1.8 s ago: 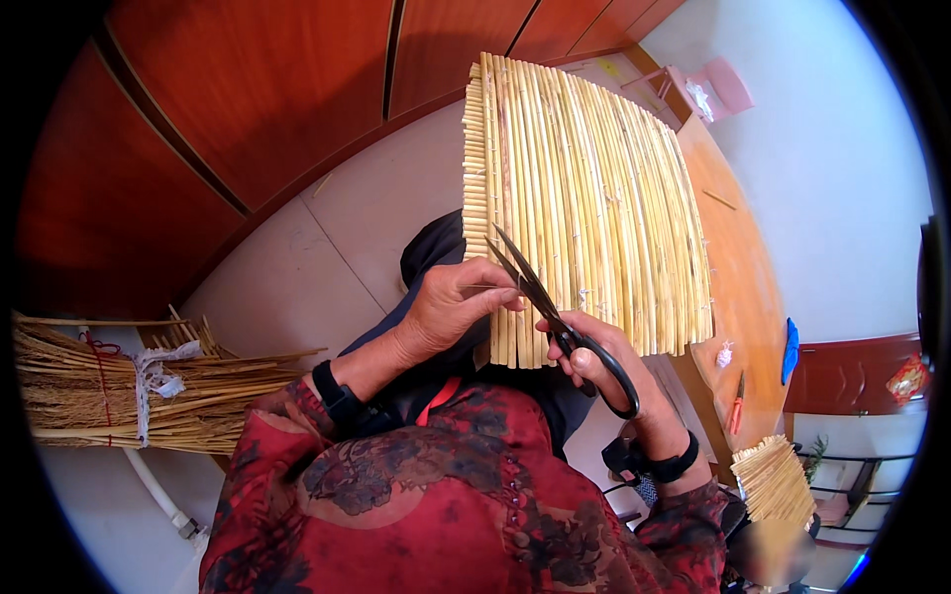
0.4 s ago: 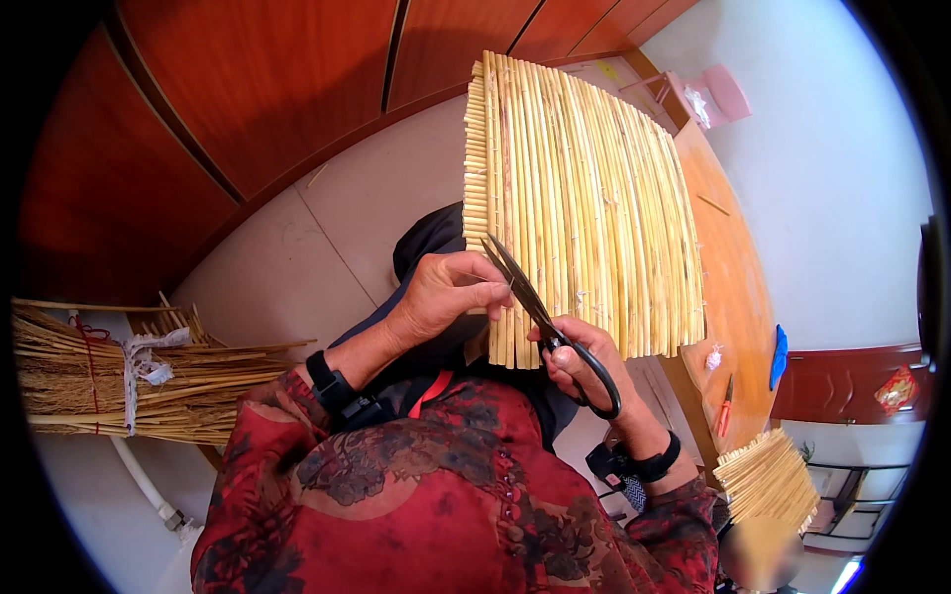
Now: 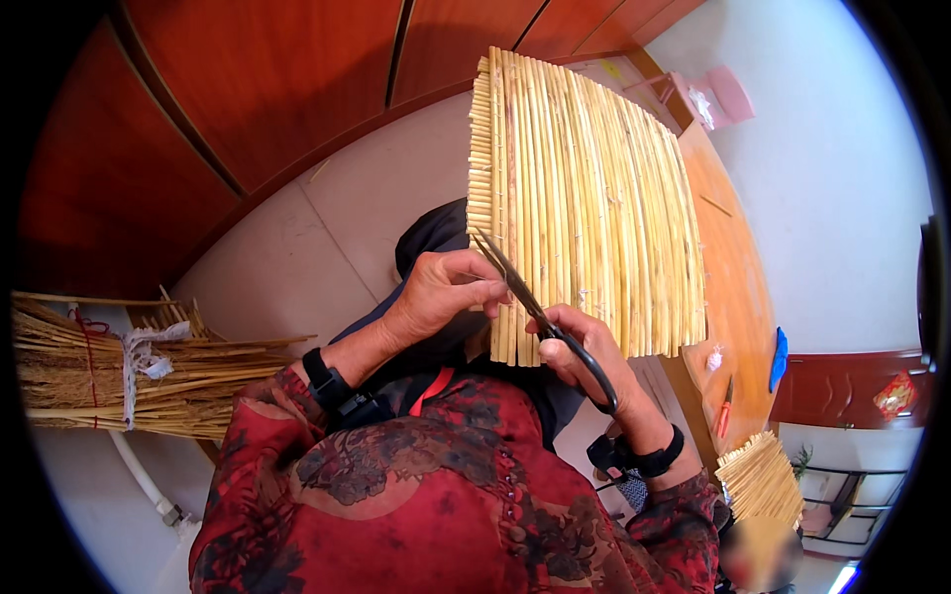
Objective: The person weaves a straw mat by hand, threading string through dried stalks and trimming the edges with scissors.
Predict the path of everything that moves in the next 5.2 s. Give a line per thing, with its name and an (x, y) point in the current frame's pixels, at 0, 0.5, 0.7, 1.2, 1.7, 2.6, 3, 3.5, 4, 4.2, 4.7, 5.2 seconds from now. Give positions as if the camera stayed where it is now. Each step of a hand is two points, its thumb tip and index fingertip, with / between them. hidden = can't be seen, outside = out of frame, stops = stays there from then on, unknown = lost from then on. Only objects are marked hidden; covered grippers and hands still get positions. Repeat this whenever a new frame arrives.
black scissors: (541, 319) (595, 283) (676, 274) (732, 357) (712, 377) stops
sewing needle: (478, 279) (474, 291) (472, 296) (442, 248) (475, 226) (522, 224) hidden hidden hidden hidden hidden hidden
white string: (510, 294) (513, 326) (513, 326) (513, 326) (513, 326) (513, 326) (513, 326) (513, 326) (513, 326) (513, 326) (513, 326) (500, 325)
left hand: (499, 288)/(500, 290) (504, 324)/(506, 326) (492, 307)/(496, 309) (473, 249)/(476, 251) (496, 229)/(504, 228) (553, 230)/(548, 237) unknown
right hand: (535, 348)/(532, 331) (591, 315)/(578, 295) (669, 287)/(662, 267) (723, 353)/(723, 357) (712, 381)/(715, 382) (590, 281)/(601, 263) (611, 275)/(613, 263) (616, 274)/(612, 260) (608, 309)/(610, 295) (601, 317)/(603, 304) (504, 346)/(521, 321) (498, 326)/(510, 313)

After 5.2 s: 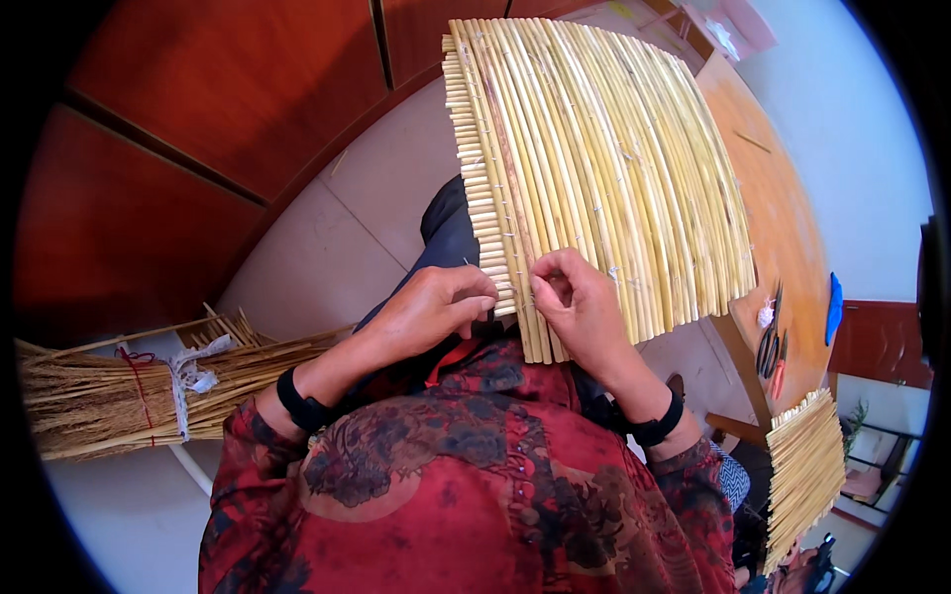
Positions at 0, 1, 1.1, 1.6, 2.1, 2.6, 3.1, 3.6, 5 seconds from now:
white string: (532, 291) (531, 291) (530, 293) (498, 295) (529, 306) (514, 297) (513, 285) (515, 286) (512, 293)
left hand: (485, 301)/(491, 302) (492, 296)/(495, 283) (493, 289)/(494, 266) (484, 306)/(481, 300) (516, 299)/(515, 321) (509, 293)/(501, 298) (507, 289)/(502, 286) (502, 293)/(502, 285) (503, 296)/(497, 291)
right hand: (530, 292)/(541, 277) (541, 290)/(540, 278) (540, 292)/(539, 277) (511, 308)/(510, 290) (549, 342)/(540, 323) (530, 309)/(531, 302) (524, 287)/(528, 272) (525, 291)/(526, 261) (526, 308)/(529, 299)

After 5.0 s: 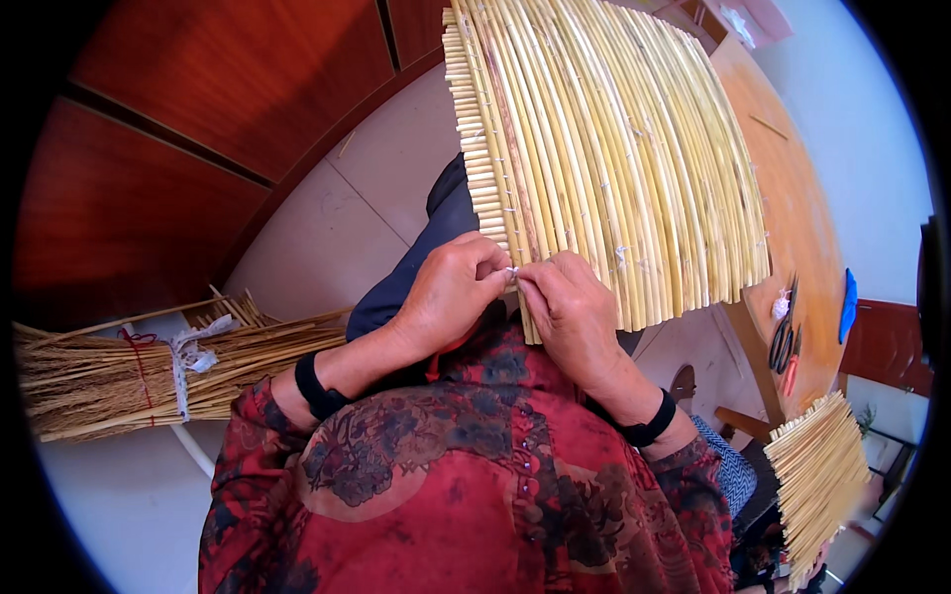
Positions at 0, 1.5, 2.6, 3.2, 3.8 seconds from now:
white string: (514, 272) (515, 272) (523, 274) (530, 272) (541, 284)
left hand: (504, 274)/(498, 269) (502, 278)/(499, 268) (505, 270)/(499, 261) (488, 293)/(523, 267) unknown
right hand: (528, 287)/(531, 278) (537, 286)/(543, 280) (541, 288)/(547, 281) (538, 281)/(547, 277) (554, 292)/(561, 286)

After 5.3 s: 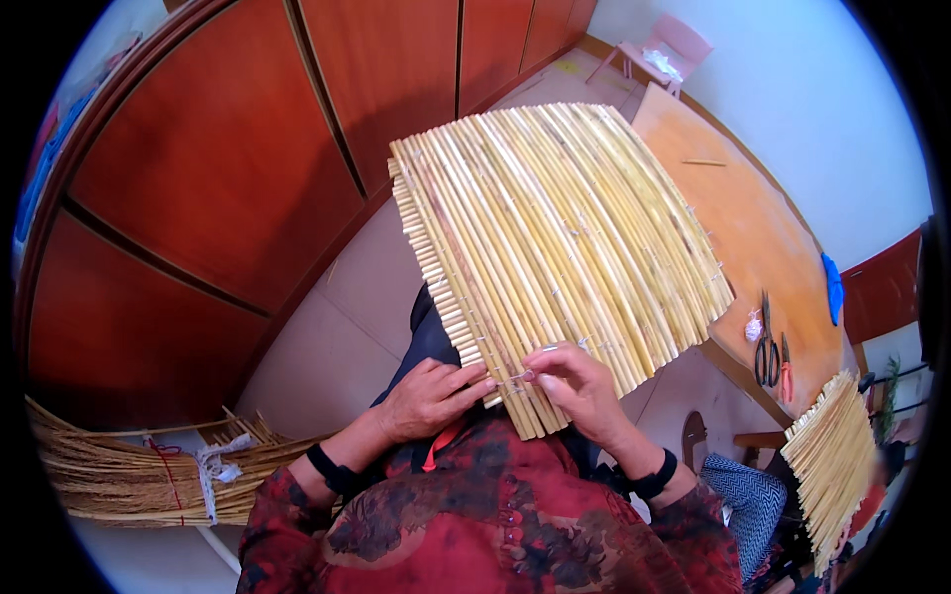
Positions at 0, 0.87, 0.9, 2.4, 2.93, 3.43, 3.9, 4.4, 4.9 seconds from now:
woven straw mat: (553, 249) (565, 251) (568, 250) (524, 3) (591, 76) (606, 216) (608, 249) (599, 257) (599, 257)
white string: (532, 368) (508, 393) (508, 393) hidden hidden hidden hidden hidden hidden
left hand: (464, 404)/(492, 385) (446, 279)/(471, 261) (447, 278)/(472, 261) (397, 80)/(380, 46) (445, 121)/(435, 105) (515, 264)/(512, 245) (551, 337)/(559, 317) (518, 395)/(517, 395) outside
right hand: (544, 375)/(537, 369) (641, 362)/(630, 347) (642, 360)/(633, 344) (707, 296)/(679, 277) (695, 283)/(670, 249) (667, 348)/(665, 325) (679, 368)/(672, 350) (710, 374)/(719, 360) (842, 333)/(834, 277)

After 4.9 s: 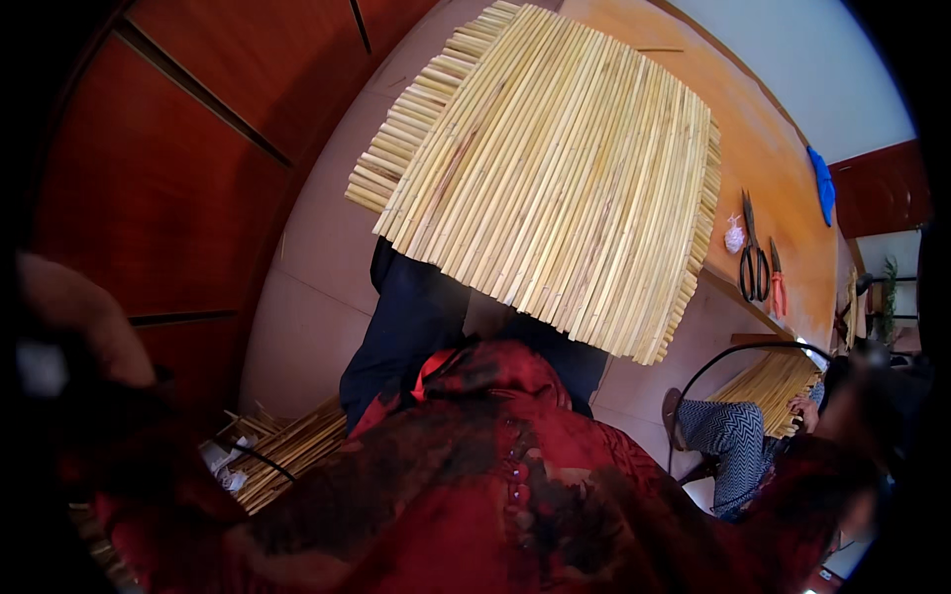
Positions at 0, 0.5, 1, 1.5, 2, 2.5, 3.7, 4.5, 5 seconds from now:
right hand: (851, 310)/(843, 224) (559, 405)/(555, 372) (542, 404)/(540, 379) (559, 392)/(557, 368) (567, 375)/(566, 353) (569, 373)/(568, 352) (590, 349)/(588, 331) (644, 326)/(641, 306) (806, 279)/(801, 237)

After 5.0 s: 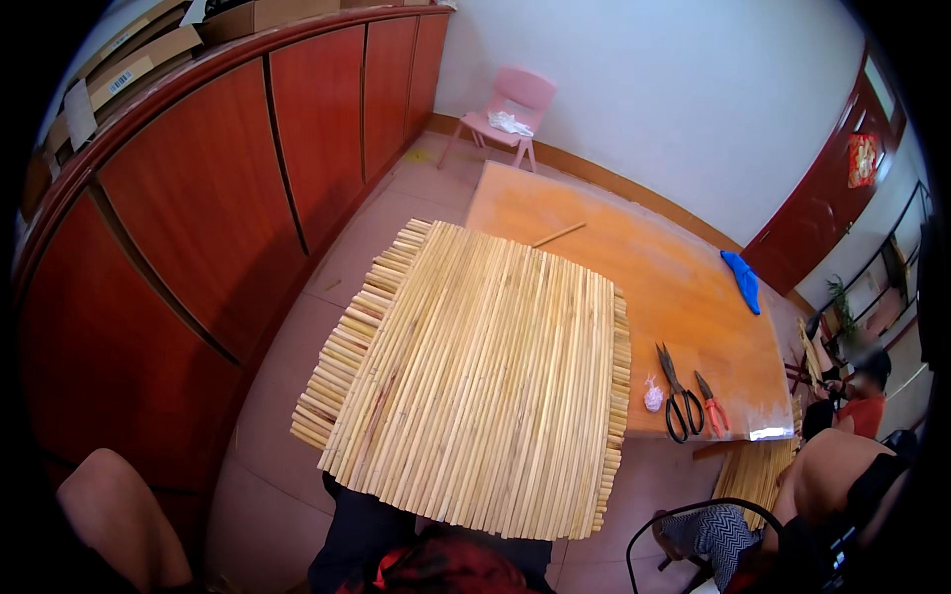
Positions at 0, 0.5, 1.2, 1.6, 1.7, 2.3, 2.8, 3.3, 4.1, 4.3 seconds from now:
woven straw mat: (478, 377) (478, 377) (483, 375) (485, 373) (479, 370) (493, 383) (491, 364) stops
black scissors: (676, 392) (676, 392) (662, 386) (659, 388) (660, 389) (671, 435) (528, 515) (481, 556) (463, 522) (476, 501)
left hand: (365, 484)/(379, 459) (180, 299)/(198, 252) (304, 423)/(312, 407) (341, 446)/(335, 417) (338, 445)/(332, 417) (369, 472)/(364, 438) (337, 430)/(365, 415) (330, 434)/(373, 426) (332, 421)/(349, 422) (331, 422)/(347, 423)
right hand: (694, 465)/(686, 431) (835, 377)/(834, 337) (656, 409)/(671, 394) (657, 414)/(672, 394) (657, 415)/(673, 395) (662, 444)/(671, 434) (532, 552)/(521, 526) (474, 576)/(476, 551) (461, 553)/(468, 518) (463, 539)/(474, 504)

